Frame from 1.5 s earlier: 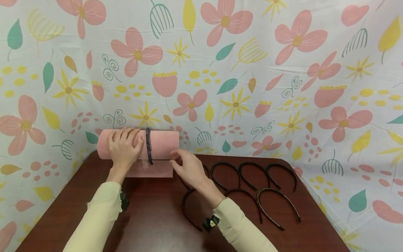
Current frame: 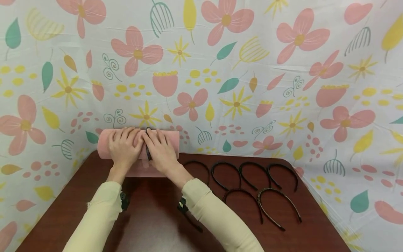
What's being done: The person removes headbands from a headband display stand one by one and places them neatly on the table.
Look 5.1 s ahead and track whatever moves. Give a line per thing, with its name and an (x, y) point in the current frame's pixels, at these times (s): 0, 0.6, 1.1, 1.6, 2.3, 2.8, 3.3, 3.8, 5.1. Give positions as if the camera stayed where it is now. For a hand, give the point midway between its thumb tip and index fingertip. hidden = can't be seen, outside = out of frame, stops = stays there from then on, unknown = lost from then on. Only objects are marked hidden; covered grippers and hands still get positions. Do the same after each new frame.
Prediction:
dark blue beaded headband: (148, 147) (148, 147) (155, 147) (161, 147) (172, 146) (182, 146) (202, 145) (215, 147) (262, 158)
right hand: (153, 148) (154, 147) (160, 147) (165, 147) (174, 146) (185, 144) (204, 144) (216, 145) (265, 158)

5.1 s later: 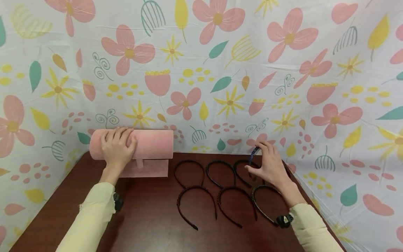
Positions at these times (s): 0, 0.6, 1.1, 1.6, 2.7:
dark blue beaded headband: (255, 155) (272, 168) (294, 186) (299, 197) (300, 200)
right hand: (258, 156) (277, 167) (292, 182) (297, 190) (301, 192)

